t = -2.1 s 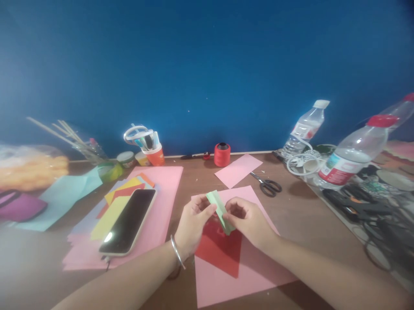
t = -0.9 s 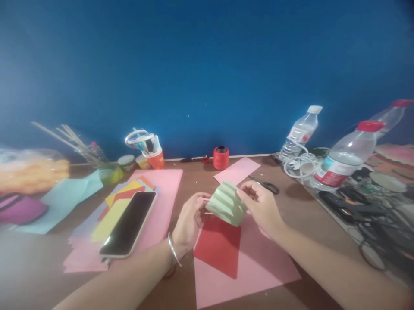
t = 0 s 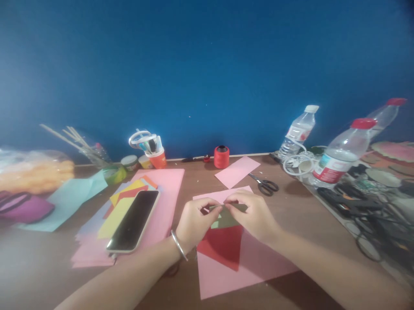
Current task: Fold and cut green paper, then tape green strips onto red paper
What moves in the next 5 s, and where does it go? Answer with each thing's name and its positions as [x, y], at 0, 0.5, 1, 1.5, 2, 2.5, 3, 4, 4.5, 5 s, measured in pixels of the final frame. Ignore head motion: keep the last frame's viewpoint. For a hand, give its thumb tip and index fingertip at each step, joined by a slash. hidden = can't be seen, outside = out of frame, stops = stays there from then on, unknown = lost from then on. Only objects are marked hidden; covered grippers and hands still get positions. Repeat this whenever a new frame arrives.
pleated green paper: [224, 218] [238, 216] [213, 196] [223, 226] [225, 230] [228, 211] [221, 225] [221, 223] [221, 216] [221, 206]
left hand: [220, 208]/[224, 211] [222, 215]/[227, 221] [201, 192]/[203, 198] [217, 209]/[221, 211] [210, 213]/[215, 217] [187, 195]/[189, 197] [217, 212]/[220, 219] [214, 212]/[220, 210] [199, 202]/[203, 206] [214, 201]/[218, 199]
right hand: [229, 205]/[225, 208] [233, 213]/[233, 216] [248, 190]/[245, 191] [226, 211]/[221, 215] [227, 215]/[223, 221] [237, 200]/[236, 204] [230, 211]/[224, 212] [223, 212]/[223, 219] [232, 204]/[232, 211] [234, 196]/[234, 192]

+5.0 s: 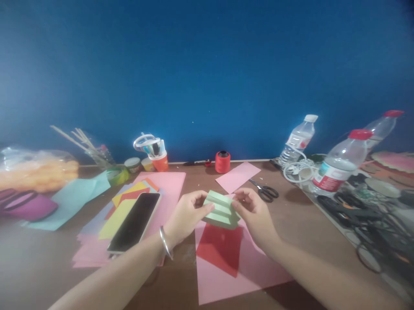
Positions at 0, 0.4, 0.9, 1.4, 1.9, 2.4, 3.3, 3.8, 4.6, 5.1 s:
pleated green paper: [221, 210] [219, 232] [223, 239] [219, 237] [216, 238] [216, 244] [220, 249] [221, 249] [230, 214] [221, 209]
left hand: [215, 205]/[218, 203] [216, 212]/[222, 217] [219, 217]/[226, 222] [219, 214]/[221, 217] [222, 215]/[223, 221] [221, 220]/[222, 226] [223, 225]/[223, 232] [223, 224]/[223, 230] [219, 210]/[218, 204] [208, 200]/[207, 197]
right hand: [234, 201]/[234, 196] [234, 218]/[227, 216] [227, 211]/[224, 211] [230, 209]/[234, 215] [225, 216]/[227, 218] [225, 219]/[227, 221] [226, 225]/[230, 226] [226, 224]/[229, 225] [240, 194]/[243, 193] [233, 202]/[236, 201]

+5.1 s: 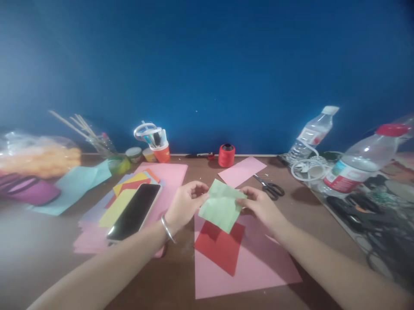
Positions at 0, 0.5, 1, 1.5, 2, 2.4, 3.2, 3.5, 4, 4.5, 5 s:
pleated green paper: [223, 205] [237, 200] [231, 220] [227, 216] [218, 213] [229, 216] [225, 211] [238, 222] [227, 215] [225, 208] [225, 207]
left hand: [209, 195]/[209, 192] [217, 196]/[229, 212] [219, 213]/[227, 206] [220, 218]/[221, 209] [225, 214]/[226, 213] [219, 210]/[223, 216] [208, 205]/[213, 209] [221, 218]/[224, 225] [212, 210]/[217, 216] [204, 198]/[209, 200] [217, 217]/[221, 222]
right hand: [235, 199]/[239, 198] [257, 214]/[255, 223] [258, 222]/[265, 190] [239, 213]/[236, 203] [232, 213]/[227, 215] [245, 207]/[244, 214] [239, 204]/[236, 207] [236, 216]/[232, 222] [246, 208]/[243, 212] [238, 202]/[234, 202] [232, 221]/[226, 226]

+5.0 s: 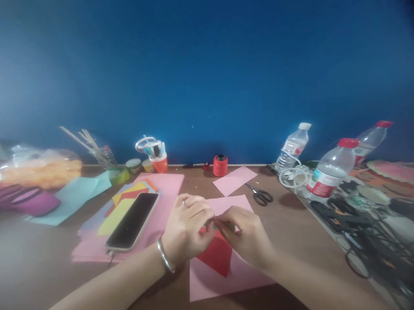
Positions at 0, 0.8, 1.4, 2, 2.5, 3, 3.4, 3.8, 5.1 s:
pleated green paper: [216, 210] [217, 210] [213, 236] [215, 212] [215, 212] [215, 214] [210, 208] [210, 208] [202, 201]
black-handled scissors: [258, 194] [258, 194] [258, 194] [258, 194] [258, 194] [258, 194] [258, 194] [258, 194] [262, 173]
left hand: [209, 219]/[213, 223] [206, 207]/[210, 199] [211, 225]/[213, 213] [216, 211]/[220, 212] [214, 215]/[213, 217] [215, 215]/[218, 208] [209, 210]/[210, 207] stops
right hand: [222, 223]/[217, 227] [226, 205]/[223, 206] [217, 219]/[214, 218] [227, 201]/[229, 205] [230, 200]/[228, 206] [228, 201]/[227, 206] [225, 206]/[224, 212] [221, 211]/[228, 219] [247, 180]/[247, 185]

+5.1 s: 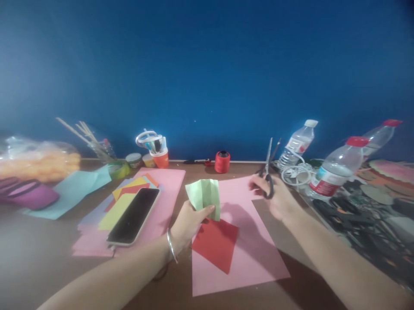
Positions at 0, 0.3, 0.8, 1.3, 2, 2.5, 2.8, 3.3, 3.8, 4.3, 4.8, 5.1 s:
pleated green paper: [205, 197] [213, 206] [210, 202] [203, 193] [189, 180] [197, 166] [193, 168] [187, 161] [189, 167] [132, 140] [175, 159] [178, 162]
black-handled scissors: [267, 171] [242, 195] [239, 199] [244, 196] [256, 180] [255, 170] [251, 171] [228, 171] [204, 205] [200, 206] [206, 201] [205, 203]
red paper square: [216, 244] [216, 244] [216, 244] [216, 244] [227, 218] [225, 209] stops
large pink paper sheet: [236, 244] [236, 244] [236, 244] [237, 241] [245, 221] [240, 218] stops
small pink paper rectangle: [241, 186] [251, 184] stops
left hand: [212, 206]/[212, 202] [221, 214]/[221, 206] [218, 209]/[220, 206] [213, 204]/[213, 199] [203, 191]/[202, 183] [216, 183]/[216, 172] [209, 183]/[208, 176] [202, 173]/[210, 169] [203, 176]/[210, 176] [163, 147]/[164, 145] [191, 168]/[189, 160] [195, 172]/[193, 164]
right hand: [251, 177]/[251, 182] [225, 203]/[229, 206] [223, 212]/[230, 214] [231, 199]/[232, 197] [245, 185]/[246, 183] [223, 178]/[229, 186] [224, 181]/[227, 189] [225, 183]/[212, 197] [207, 214]/[195, 234] [200, 216]/[189, 239] [195, 219]/[203, 221] [194, 218]/[200, 226]

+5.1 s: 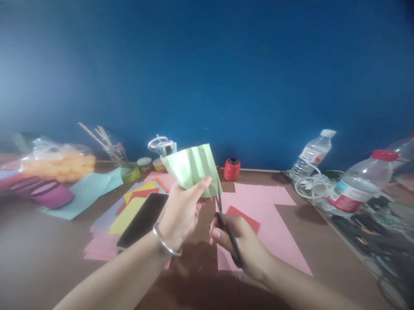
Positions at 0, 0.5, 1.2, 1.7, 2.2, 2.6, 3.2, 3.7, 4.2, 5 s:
left hand: [212, 182]/[208, 172] [214, 181]/[212, 171] [214, 184]/[217, 178] [215, 183]/[217, 174] [215, 184]/[216, 178] [217, 185]/[218, 181] [216, 183]/[218, 184] [216, 184]/[217, 179] [216, 184]/[217, 182] [217, 184]/[218, 177]
right hand: [209, 230]/[213, 238] [211, 228]/[213, 237] [212, 226]/[217, 238] [213, 227]/[220, 243] [213, 225]/[221, 243] [213, 225]/[221, 243] [216, 221]/[221, 241] stops

